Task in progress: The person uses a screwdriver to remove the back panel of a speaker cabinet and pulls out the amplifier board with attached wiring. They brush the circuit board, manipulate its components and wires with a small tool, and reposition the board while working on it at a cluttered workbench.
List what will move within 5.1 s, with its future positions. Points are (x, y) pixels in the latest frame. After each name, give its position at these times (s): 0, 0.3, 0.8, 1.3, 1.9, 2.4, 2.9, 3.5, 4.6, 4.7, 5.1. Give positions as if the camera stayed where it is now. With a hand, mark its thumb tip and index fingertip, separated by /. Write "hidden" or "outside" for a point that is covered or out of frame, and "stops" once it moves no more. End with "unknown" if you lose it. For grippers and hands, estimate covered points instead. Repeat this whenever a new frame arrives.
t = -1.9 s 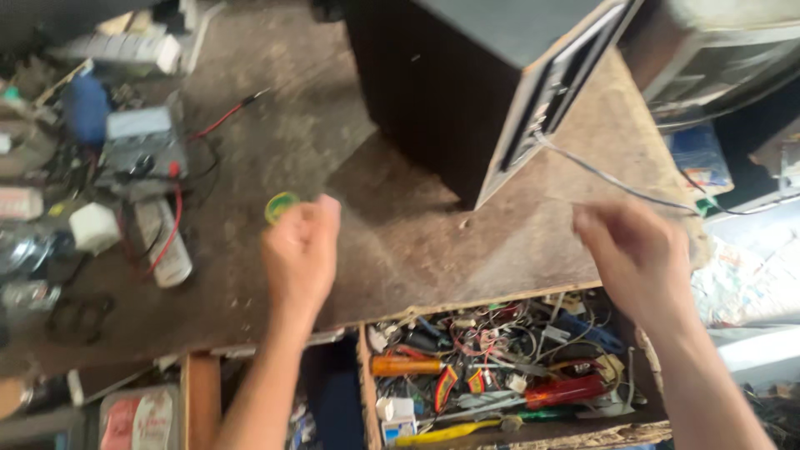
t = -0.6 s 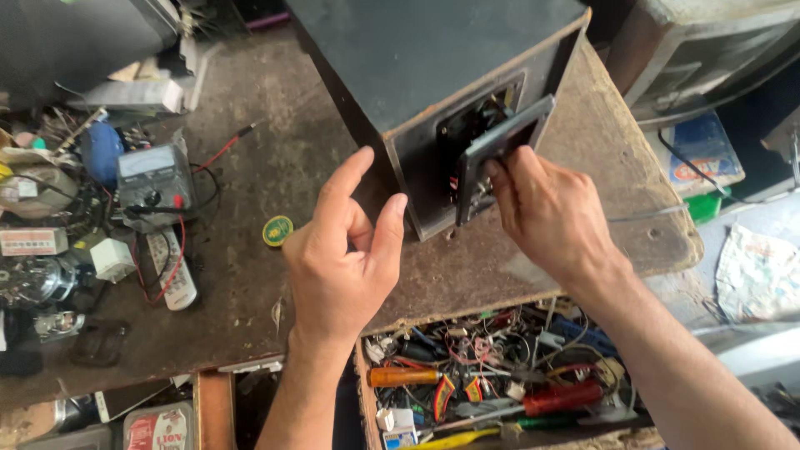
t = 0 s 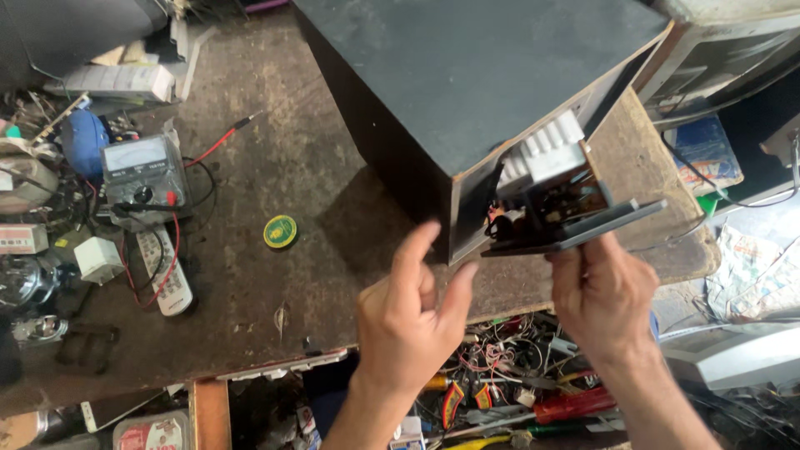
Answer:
amplifier board with black back panel: (560, 206) (570, 189) (589, 269) (491, 328) (508, 324) (508, 324) (508, 325) (515, 341) (505, 338) stops
small black knob: hidden hidden hidden (343, 348) (480, 363) (583, 374) (593, 360) (576, 355) hidden hidden hidden
black speaker cabinet: (469, 100) (467, 99) (459, 110) (508, 216) stops
left hand: (467, 267)/(432, 222) (454, 237)/(402, 179) (420, 236)/(370, 177) (332, 331)/(339, 304) outside/(630, 442) (529, 408)/(425, 363) (539, 366)/(461, 326) (542, 403)/(511, 343) (532, 405)/(475, 353) (532, 407)/(478, 355) (540, 408)/(478, 358)
right hand: (564, 233)/(561, 231) (594, 214)/(578, 211) (597, 297)/(598, 289) (506, 356)/(500, 338) (605, 396)/(568, 395) (594, 380)/(583, 357) (611, 373)/(595, 345) (593, 377)/(585, 346) (509, 356)/(504, 337) (507, 360)/(504, 337) (510, 341)/(484, 343)

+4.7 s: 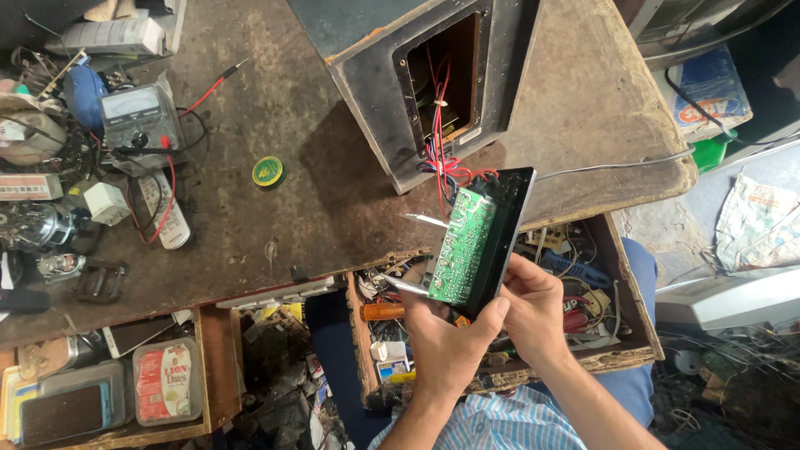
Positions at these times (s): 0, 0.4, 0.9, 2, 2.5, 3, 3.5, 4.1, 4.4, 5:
amplifier board with black back panel: (475, 244) (479, 245) (482, 245) (491, 229) (501, 219) (505, 208) (504, 201) (519, 181) (520, 186) (518, 189)
small black knob: hidden hidden hidden hidden hidden hidden hidden (545, 180) (536, 185) (533, 190)
left hand: (499, 304)/(453, 264) (507, 304)/(452, 265) (526, 316)/(456, 270) (543, 296)/(434, 243) (540, 289)/(497, 266) (459, 243)/(405, 212) (428, 219)/(422, 205) (452, 167)/(445, 160) (454, 172)/(447, 163) (454, 184)/(445, 182)
right hand: (487, 276)/(485, 257) (490, 258)/(467, 264) (494, 256)/(482, 254) (503, 266)/(462, 271) (521, 246)/(510, 260) (520, 223)/(518, 247) (531, 250)/(532, 238) (590, 177)/(591, 154) (551, 185)/(579, 164) (541, 190)/(586, 165)

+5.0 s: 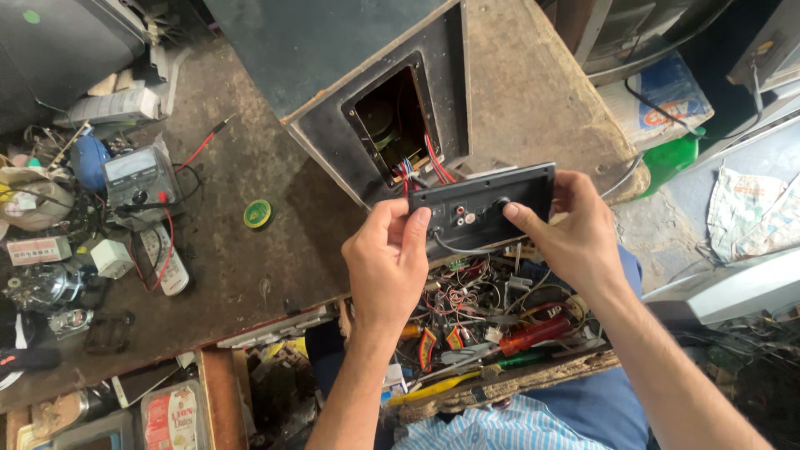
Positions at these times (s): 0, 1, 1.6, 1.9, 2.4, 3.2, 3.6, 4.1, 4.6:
amplifier board with black back panel: (482, 209) (469, 250) (435, 269) (448, 274) (404, 271) (424, 241) (418, 251) (408, 255) (407, 255)
left hand: (423, 211)/(416, 209) (389, 244)/(383, 232) (414, 276)/(410, 241) (425, 293)/(436, 253) (364, 337)/(383, 286) (396, 276)/(395, 279) (383, 282)/(384, 277) (359, 287)/(367, 259) (383, 307)/(356, 257)
right hand: (510, 207)/(549, 180) (515, 282)/(524, 281) (476, 331)/(468, 320) (460, 363)/(443, 344) (415, 393)/(393, 367) (532, 190)/(520, 171) (474, 240)/(475, 207) (469, 245)/(472, 229) (472, 242)/(469, 227)

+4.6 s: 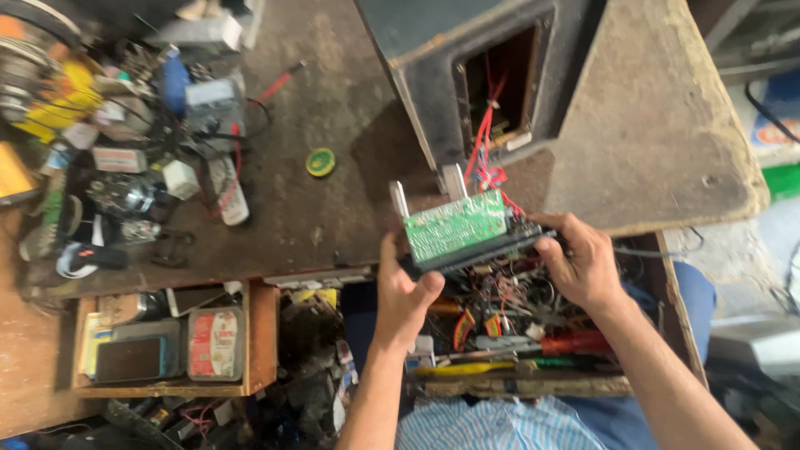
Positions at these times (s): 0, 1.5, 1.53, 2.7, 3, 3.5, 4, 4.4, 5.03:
amplifier board with black back panel: (462, 233) (478, 245) (478, 243) (520, 244) (521, 245) (546, 205) (555, 189) (555, 199) (561, 191)
yellow toothbrush: (468, 369) (476, 375) (476, 375) (674, 300) (577, 294) (617, 261) (673, 228) (674, 270) (597, 207)
left hand: (435, 281)/(412, 224) (464, 273)/(433, 246) (466, 274)/(435, 247) (476, 322)/(447, 331) (490, 232)/(467, 211) (512, 202)/(520, 205) (514, 189)/(519, 191) (486, 205)/(518, 203) (499, 197)/(523, 198)
right hand: (537, 233)/(536, 217) (499, 391)/(526, 382) (500, 393)/(523, 379) (634, 323)/(624, 319) (529, 310)/(546, 287) (576, 264)/(591, 239) (630, 243)/(633, 232) (680, 326)/(683, 291) (605, 278)/(608, 255)

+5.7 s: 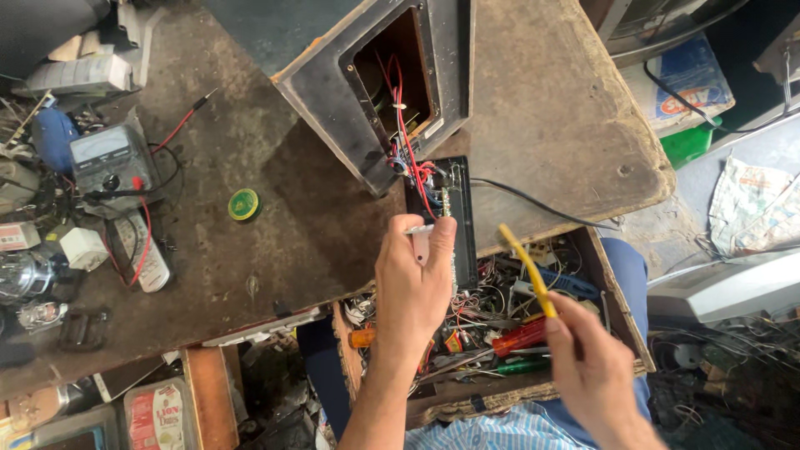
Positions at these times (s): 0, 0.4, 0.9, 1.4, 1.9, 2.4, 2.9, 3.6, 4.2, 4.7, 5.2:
amplifier board with black back panel: (448, 215) (451, 231) (462, 223) (466, 224) (466, 222) (466, 221) (455, 216) (465, 220) (463, 216) stops
yellow toothbrush: (530, 273) (496, 262) (481, 270) (493, 274) (494, 288) (473, 246) (533, 209) (487, 217) (473, 257) (489, 294) (494, 298)
left hand: (449, 219)/(421, 221) (389, 220)/(422, 225) (390, 232)/(436, 228) (394, 232)/(432, 227) (392, 231)/(435, 229) (396, 231)/(435, 227) (415, 222)/(429, 221) (393, 224)/(434, 219) (391, 231)/(430, 222) stops
right hand: (552, 323)/(555, 294) (517, 313)/(517, 284) (506, 324)/(504, 292) (513, 339)/(511, 301) (509, 349)/(506, 311) (494, 307)/(486, 269) (547, 268)/(552, 233) (510, 284)/(509, 249) (504, 309)/(501, 277) (521, 341)/(522, 310) (517, 351)/(516, 317)

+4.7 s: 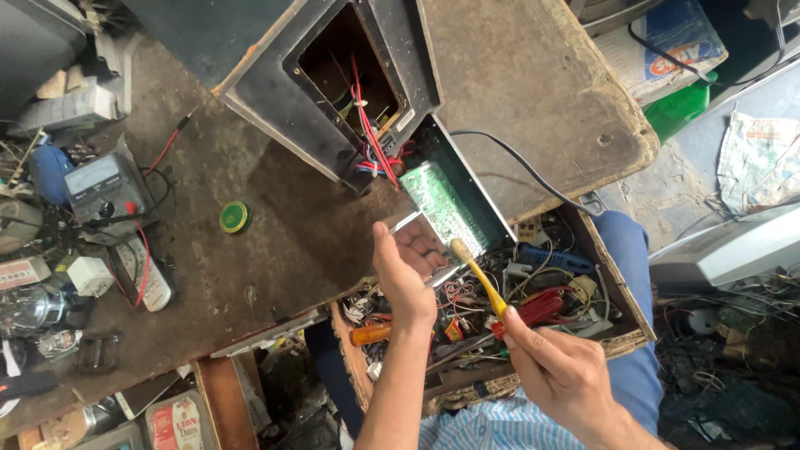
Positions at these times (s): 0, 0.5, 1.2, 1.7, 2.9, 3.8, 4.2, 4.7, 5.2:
amplifier board with black back panel: (446, 200) (447, 201) (453, 201) (455, 196) (459, 198) (428, 205) (426, 213) (425, 210) (422, 232)
yellow toothbrush: (482, 279) (487, 282) (461, 227) (499, 280) (494, 265) (470, 337) (467, 335) (474, 339) (472, 338)
left hand: (376, 226)/(416, 215) (377, 228)/(416, 215) (382, 225)/(419, 214) (385, 221)/(421, 211) (391, 218)/(428, 210) (396, 198)/(404, 199) (415, 263)/(389, 213) (438, 258)/(400, 218) (420, 280)/(400, 245)
right hand: (519, 322)/(515, 292) (515, 333)/(510, 299) (500, 291)/(491, 259) (526, 334)/(519, 300) (522, 321)/(515, 289) (526, 351)/(507, 325) (521, 347)/(497, 323) stops

